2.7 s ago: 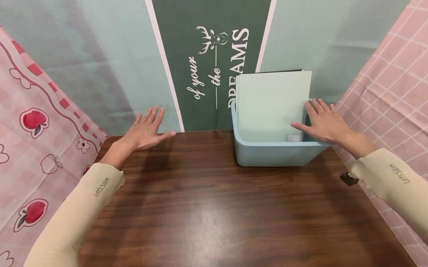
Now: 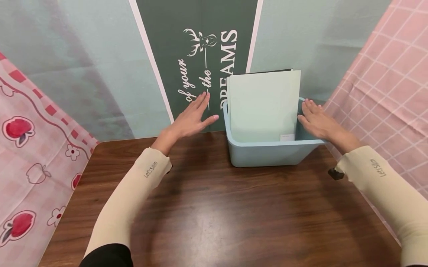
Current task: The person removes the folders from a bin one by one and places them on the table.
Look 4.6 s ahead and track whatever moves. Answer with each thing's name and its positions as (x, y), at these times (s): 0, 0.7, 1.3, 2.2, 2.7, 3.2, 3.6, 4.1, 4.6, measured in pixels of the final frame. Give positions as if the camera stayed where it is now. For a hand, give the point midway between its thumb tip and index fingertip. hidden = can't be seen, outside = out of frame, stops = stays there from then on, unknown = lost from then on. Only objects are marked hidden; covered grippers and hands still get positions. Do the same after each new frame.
left hand: (217, 104) (230, 97) (241, 97) unknown

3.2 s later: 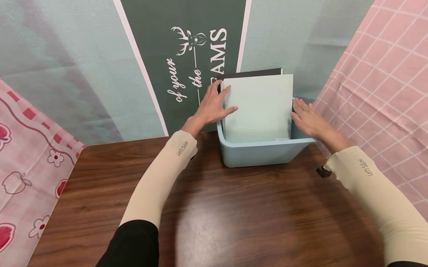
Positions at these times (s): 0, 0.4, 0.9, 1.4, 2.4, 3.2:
left hand: (238, 95) (237, 95) (242, 100) (248, 106) (245, 105) (245, 103)

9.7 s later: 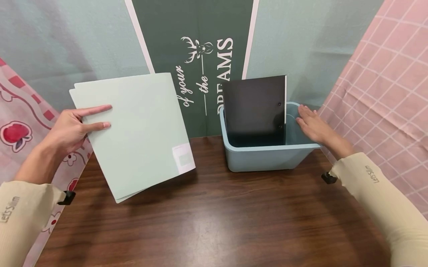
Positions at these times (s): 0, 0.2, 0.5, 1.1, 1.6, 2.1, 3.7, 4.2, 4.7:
mint green folder: (134, 133) (133, 137) (131, 140) (131, 150) (129, 160) (118, 176) hidden hidden (117, 183)
left hand: (111, 115) (111, 118) (111, 122) (109, 131) (108, 140) (102, 150) unknown

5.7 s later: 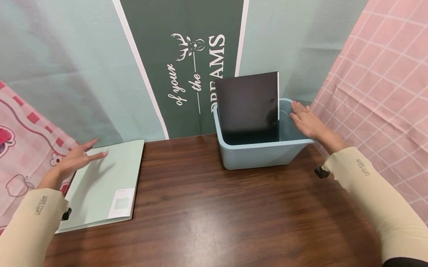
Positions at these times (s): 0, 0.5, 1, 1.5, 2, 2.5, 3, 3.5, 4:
left hand: (101, 146) (117, 141) (129, 139) (141, 135) (153, 130) (164, 125) (175, 120) unknown

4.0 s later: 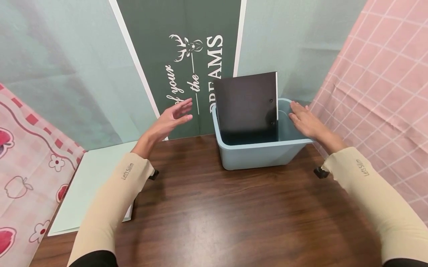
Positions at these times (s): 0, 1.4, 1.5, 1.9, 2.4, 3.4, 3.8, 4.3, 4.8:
left hand: (194, 107) (217, 94) (217, 93) (222, 91) (228, 90) (242, 101) (243, 105) (242, 103) (234, 101)

